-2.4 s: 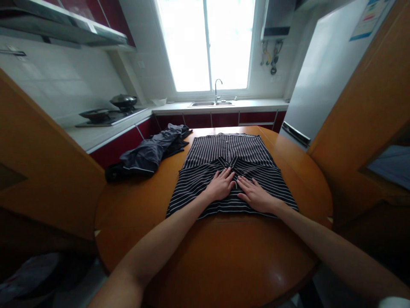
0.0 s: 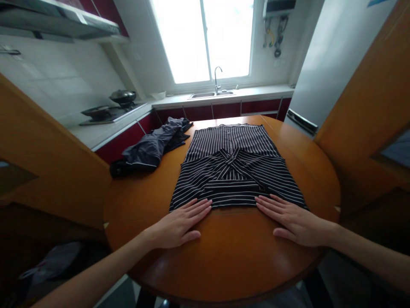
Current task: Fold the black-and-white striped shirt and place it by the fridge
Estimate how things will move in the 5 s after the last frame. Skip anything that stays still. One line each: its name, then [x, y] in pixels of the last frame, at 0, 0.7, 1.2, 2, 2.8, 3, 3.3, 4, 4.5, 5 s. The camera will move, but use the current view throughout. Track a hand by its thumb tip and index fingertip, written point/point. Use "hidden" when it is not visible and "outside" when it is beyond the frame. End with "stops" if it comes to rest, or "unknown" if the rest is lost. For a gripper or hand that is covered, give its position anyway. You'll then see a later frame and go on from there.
black-and-white striped shirt: [234, 164] [234, 164] [234, 164] [232, 166] [234, 177] [235, 185] [235, 181] [227, 163] [226, 160] [226, 157]
left hand: [201, 235]/[213, 208] [175, 222]/[183, 202] [174, 217]/[189, 208] [178, 211]/[193, 206] [169, 232]/[184, 228] [165, 244]/[180, 243] [168, 217]/[178, 215] [190, 160]/[187, 164] [189, 151]/[188, 154] [191, 147]/[190, 150]
right hand: [273, 232]/[257, 205] [283, 218]/[270, 197] [293, 212]/[278, 198] [294, 204]/[278, 200] [310, 218]/[294, 213] [319, 223]/[303, 216] [309, 203]/[300, 203] [265, 154]/[265, 153] [263, 145]/[263, 144] [259, 140]/[259, 140]

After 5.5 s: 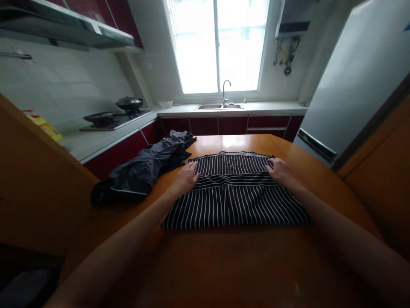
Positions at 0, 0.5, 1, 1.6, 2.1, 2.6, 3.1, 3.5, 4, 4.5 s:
black-and-white striped shirt: [233, 191] [238, 189] [238, 189] [236, 189] [236, 191] [236, 214] [235, 209] [236, 209] stops
left hand: [202, 174]/[201, 165] [236, 197]/[237, 183] [237, 197]/[237, 184] [196, 206]/[196, 190] [166, 223]/[187, 215] [168, 236]/[179, 221] [234, 211]/[234, 194] [221, 203]/[218, 189] [218, 224]/[222, 202] [229, 266]/[241, 243]
right hand: [264, 167]/[264, 162] [245, 188]/[247, 176] [264, 184]/[264, 173] [283, 194]/[283, 183] [299, 221]/[280, 213] [297, 228]/[285, 216] [235, 211]/[234, 193] [242, 204]/[246, 189] [255, 218]/[254, 198] [252, 257]/[238, 237]

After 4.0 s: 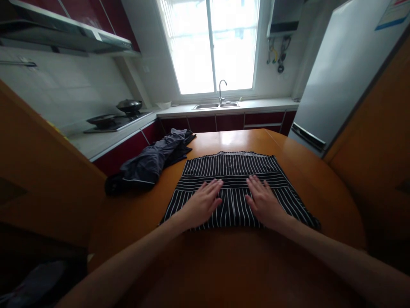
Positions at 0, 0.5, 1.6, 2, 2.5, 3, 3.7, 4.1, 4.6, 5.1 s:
black-and-white striped shirt: [234, 191] [233, 192] [234, 193] [233, 192] [234, 195] [233, 196] [236, 195] [236, 195] [234, 196] [234, 199]
left hand: [218, 202]/[221, 185] [228, 232]/[237, 214] [210, 215]/[218, 209] [243, 218]/[243, 196] [244, 214]/[238, 190] [195, 181]/[191, 184] [212, 189]/[212, 178] [197, 182]/[189, 174] [193, 165]/[188, 161] [194, 163]/[190, 160]
right hand: [249, 196]/[248, 181] [247, 226]/[236, 211] [278, 223]/[263, 207] [230, 196]/[225, 182] [240, 190]/[241, 179] [240, 188]/[241, 178] [243, 188]/[245, 178] [260, 179]/[265, 172] [267, 159]/[271, 156] [264, 158]/[266, 156]

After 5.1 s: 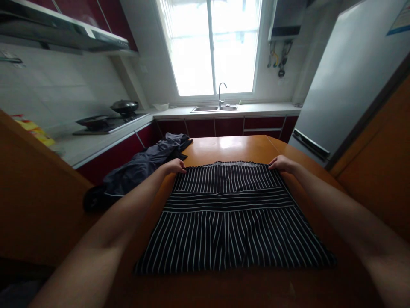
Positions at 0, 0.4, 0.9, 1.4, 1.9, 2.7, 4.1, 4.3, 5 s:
black-and-white striped shirt: [232, 216] [230, 211] [233, 226] [233, 229] [232, 228] [233, 229] [233, 220] stops
left hand: [188, 173]/[184, 169] [176, 167]/[175, 163] [165, 215]/[171, 215] [162, 214]/[171, 212] [170, 222]/[185, 218] [201, 200]/[206, 197] [175, 189]/[174, 192] [174, 192]/[174, 194] [169, 193]/[168, 195]
right hand: [265, 168]/[268, 166] [279, 160]/[279, 157] [298, 213]/[289, 213] [299, 212]/[291, 214] [286, 228]/[273, 227] [261, 202]/[256, 203] unknown

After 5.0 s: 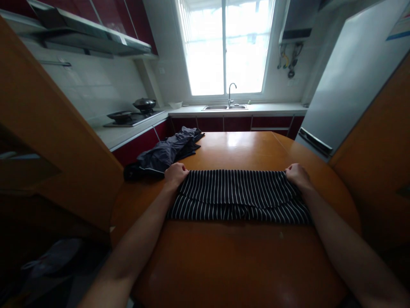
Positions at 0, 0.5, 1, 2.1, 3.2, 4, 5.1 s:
left hand: [187, 170]/[186, 172] [226, 182]/[226, 171] [229, 181]/[226, 172] [244, 201]/[244, 185] [192, 176]/[190, 170] [206, 191]/[208, 180] [239, 216]/[245, 201]
right hand: [285, 170]/[286, 173] [249, 176]/[246, 168] [236, 189]/[239, 177] [242, 179]/[243, 171] [268, 172]/[274, 168] [269, 173]/[276, 168] [280, 179]/[293, 181]

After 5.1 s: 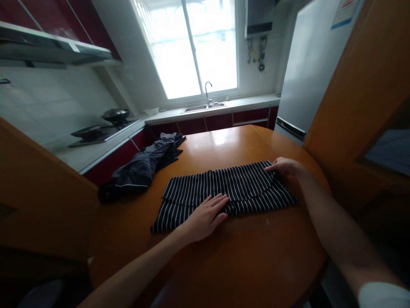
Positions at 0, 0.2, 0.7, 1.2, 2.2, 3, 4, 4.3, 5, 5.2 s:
black-and-white striped shirt: [223, 192] [226, 191] [221, 191] [205, 200] [203, 197] [193, 201] [199, 200] [198, 199] [194, 199] [194, 199]
left hand: [226, 215]/[231, 198] [231, 194]/[233, 184] [238, 194]/[235, 180] [198, 173]/[195, 170] [210, 190]/[206, 171] [176, 202]/[173, 183] [195, 185]/[191, 177] [190, 186]/[187, 178] stops
right hand: [263, 170]/[274, 169] [264, 174]/[271, 172] [257, 161]/[260, 159] [191, 187]/[188, 185] [211, 205]/[202, 204] [204, 168]/[204, 167] [206, 173]/[205, 170] [209, 168]/[210, 169] [217, 212]/[194, 194] [221, 214]/[200, 205]

